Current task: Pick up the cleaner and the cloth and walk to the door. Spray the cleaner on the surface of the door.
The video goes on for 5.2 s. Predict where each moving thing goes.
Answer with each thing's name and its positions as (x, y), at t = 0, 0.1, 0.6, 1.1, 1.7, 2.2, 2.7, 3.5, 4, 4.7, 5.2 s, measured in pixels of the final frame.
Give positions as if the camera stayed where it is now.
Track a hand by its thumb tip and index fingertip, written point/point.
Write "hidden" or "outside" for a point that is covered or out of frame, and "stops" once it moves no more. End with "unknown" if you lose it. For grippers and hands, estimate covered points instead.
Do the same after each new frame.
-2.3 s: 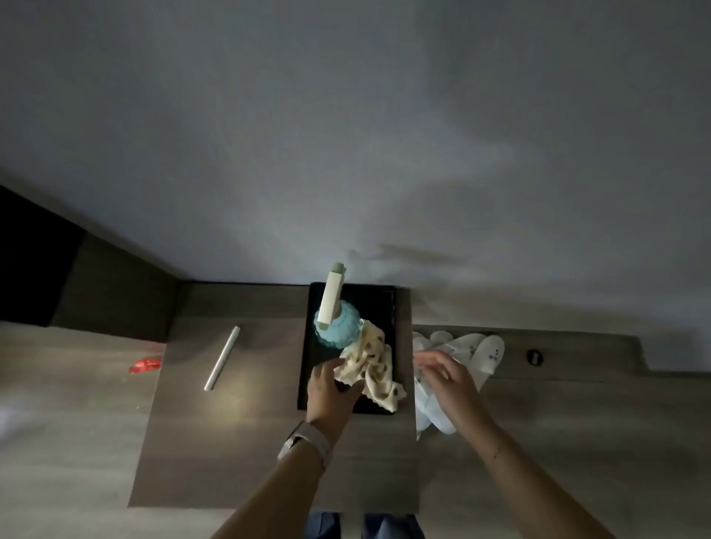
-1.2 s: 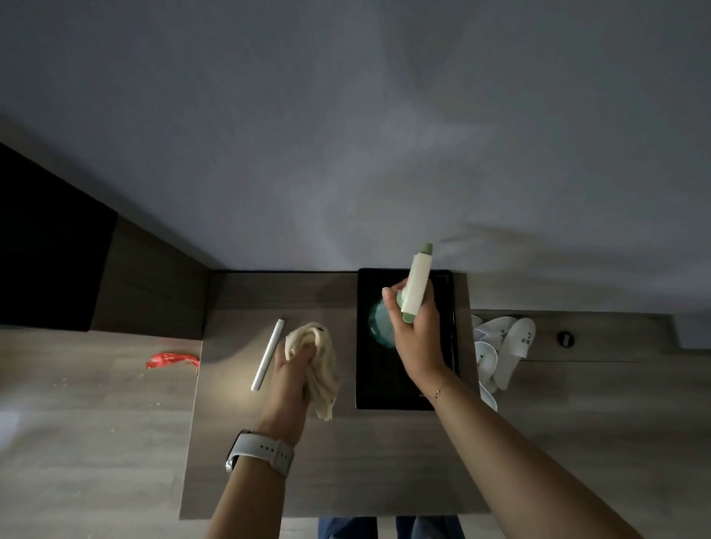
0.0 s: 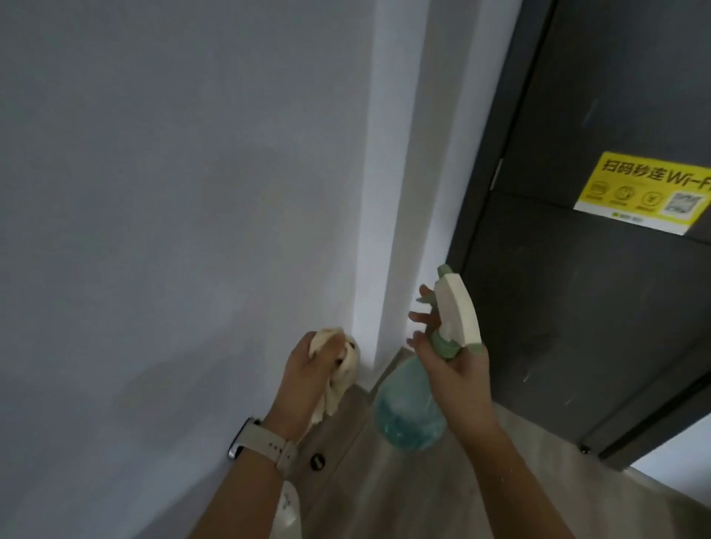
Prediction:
teal spray bottle with white trigger head: (422, 374) (457, 334) (534, 225) (603, 125) outside outside outside (662, 42) (597, 138) (577, 171) (585, 182)
cream cloth with dark spots: (336, 369) (392, 325) (473, 194) (543, 74) outside outside outside (539, 14) (544, 65) stops
left hand: (341, 336)/(348, 364) (394, 292)/(401, 316) (482, 175)/(482, 180) (554, 67)/(554, 65) outside outside outside (557, 18)/outside (548, 63)/(560, 36) stops
right hand: (412, 337)/(426, 304) (456, 289)/(469, 266) (543, 184)/(550, 173) (607, 76)/(609, 72) outside outside outside outside (597, 95)/(596, 86) (576, 128)/(579, 115) (587, 136)/(587, 124)

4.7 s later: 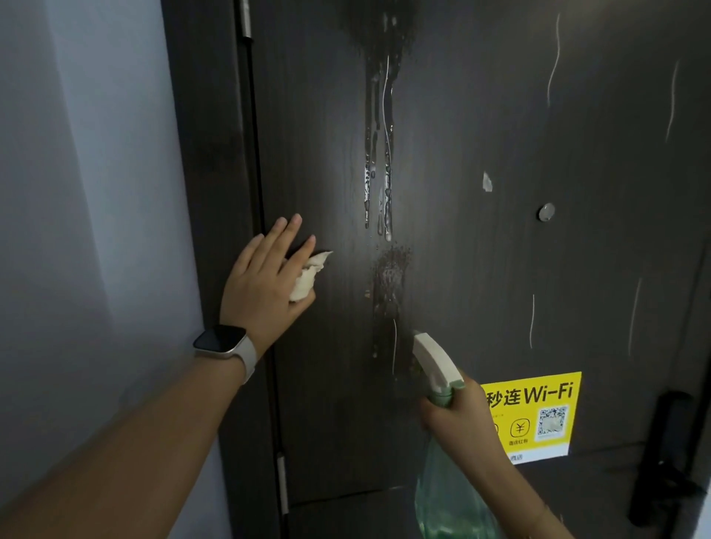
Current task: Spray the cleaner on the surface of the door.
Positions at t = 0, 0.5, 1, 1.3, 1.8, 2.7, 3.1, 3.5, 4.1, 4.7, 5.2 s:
teal spray bottle with white trigger head: (451, 467) (496, 516) (655, 381) outside (681, 109) (685, 159) outside (671, 357) (660, 387) (707, 309) outside
cream cloth with dark spots: (302, 279) (299, 271) (452, 218) (483, 149) (469, 159) (469, 162) (491, 190) (481, 230) (485, 227) (503, 174) (493, 124)
left hand: (309, 276)/(306, 233) (300, 275)/(306, 233) (450, 228)/(462, 202) (483, 160)/(483, 143) (476, 163)/(468, 105) (476, 164)/(468, 107) (481, 197)/(498, 133) (467, 245)/(485, 188) (468, 238)/(490, 182) (482, 188)/(512, 120) (483, 138)/(492, 71)
right hand: (419, 399)/(418, 382) (457, 427)/(456, 417) (596, 307)/(613, 311) (677, 180)/(671, 180) (666, 29)/(677, 22) (653, 82)/(637, 85) (683, 152)/(678, 152) (617, 298)/(616, 293) (601, 328)/(600, 319) (666, 245)/(652, 240) outside

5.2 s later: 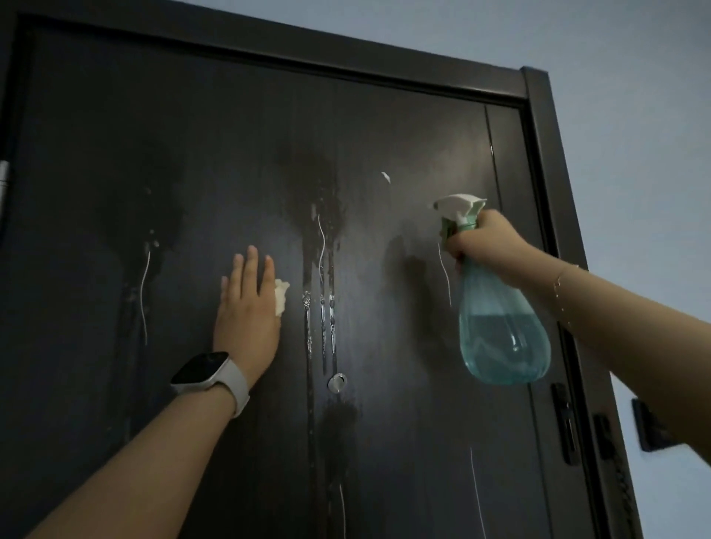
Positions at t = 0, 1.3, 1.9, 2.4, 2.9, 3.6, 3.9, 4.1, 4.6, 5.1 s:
teal spray bottle with white trigger head: (495, 304) (563, 467) outside outside outside outside outside outside outside outside
cream cloth with dark spots: (277, 299) (276, 365) (277, 421) (276, 421) outside outside outside outside outside outside
left hand: (271, 311)/(264, 257) (265, 385)/(267, 326) (269, 442)/(270, 376) (269, 444)/(269, 378) outside outside outside outside outside outside
right hand: (453, 250)/(448, 246) (514, 392)/(510, 391) (528, 516)/(525, 521) outside outside outside outside outside outside outside

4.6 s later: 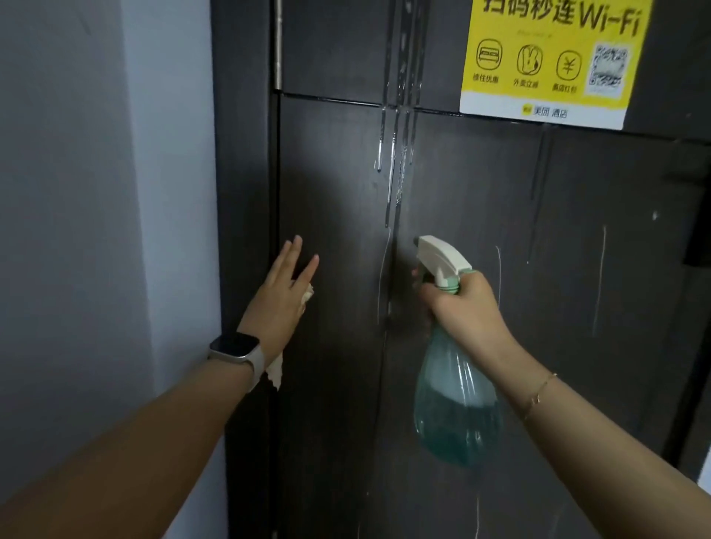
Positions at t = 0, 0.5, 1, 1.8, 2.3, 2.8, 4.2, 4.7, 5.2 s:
teal spray bottle with white trigger head: (454, 372) (454, 369) (468, 405) outside outside outside (584, 332) (579, 363) (573, 448)
cream cloth with dark spots: (291, 322) (292, 322) (293, 321) (311, 406) (311, 405) (311, 422) (434, 278) (435, 280) (431, 336)
left hand: (293, 306)/(313, 255) (286, 317)/(310, 259) (288, 313)/(310, 257) (322, 373)/(323, 335) (317, 379)/(318, 341) (315, 397)/(317, 359) (462, 254)/(459, 225) (462, 254)/(461, 221) (438, 323)/(459, 278)
right hand: (421, 288)/(416, 291) (422, 290)/(416, 288) (430, 320)/(427, 324) (393, 508)/(388, 479) outside outside (545, 267)/(553, 271) (538, 296)/(537, 298) (540, 384)/(534, 375)

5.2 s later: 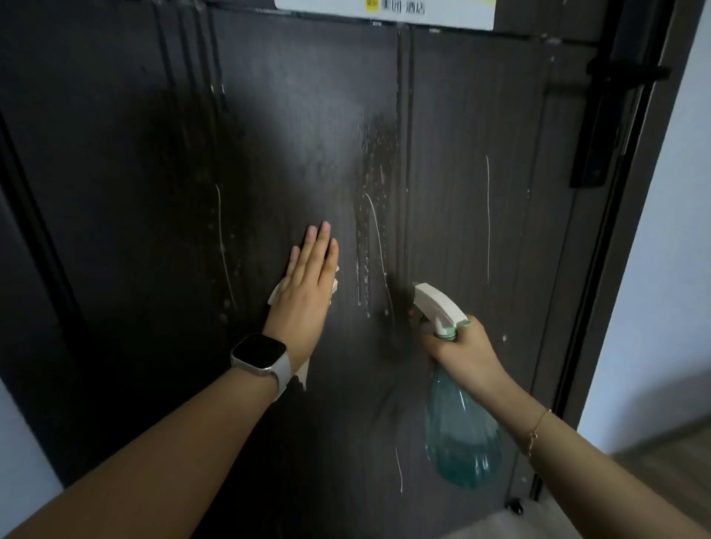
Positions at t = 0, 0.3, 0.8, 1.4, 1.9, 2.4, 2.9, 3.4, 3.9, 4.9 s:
teal spray bottle with white trigger head: (458, 405) (458, 504) outside outside (492, 405) (553, 266) (551, 258) (556, 301) (548, 473) (552, 505)
cream cloth with dark spots: (306, 309) (313, 342) (313, 340) (313, 342) (317, 293) (310, 276) (314, 273) (315, 286) (314, 326) (316, 326)
left hand: (317, 290)/(326, 236) (333, 326)/(327, 281) (338, 320)/(327, 275) (338, 320)/(327, 273) (322, 262)/(328, 203) (308, 256)/(317, 192) (344, 253)/(329, 196) (335, 263)/(329, 213) (329, 310)/(330, 261) (330, 307)/(331, 257)
right hand: (426, 342)/(420, 333) (422, 442)/(423, 426) (419, 486)/(416, 466) (426, 489)/(422, 470) (473, 345)/(466, 334) (519, 201)/(520, 204) (526, 193)/(522, 190) (527, 239)/(521, 232) (516, 409)/(512, 404) (513, 440)/(511, 431)

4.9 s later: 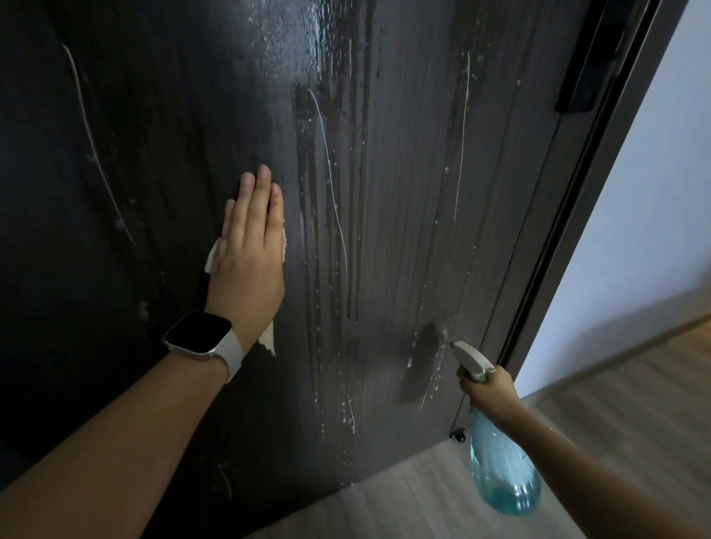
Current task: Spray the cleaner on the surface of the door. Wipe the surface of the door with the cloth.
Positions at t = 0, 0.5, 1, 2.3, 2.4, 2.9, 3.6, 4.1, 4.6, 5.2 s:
teal spray bottle with white trigger head: (497, 443) (470, 449) outside outside outside outside outside hidden hidden hidden
cream cloth with dark spots: (250, 270) (258, 364) outside outside outside outside hidden hidden hidden hidden
left hand: (269, 247)/(266, 182) (259, 312)/(276, 254) outside outside outside outside unknown
right hand: (465, 384)/(464, 376) (435, 391)/(434, 371) (260, 528)/(274, 524) outside outside outside/(17, 525) unknown

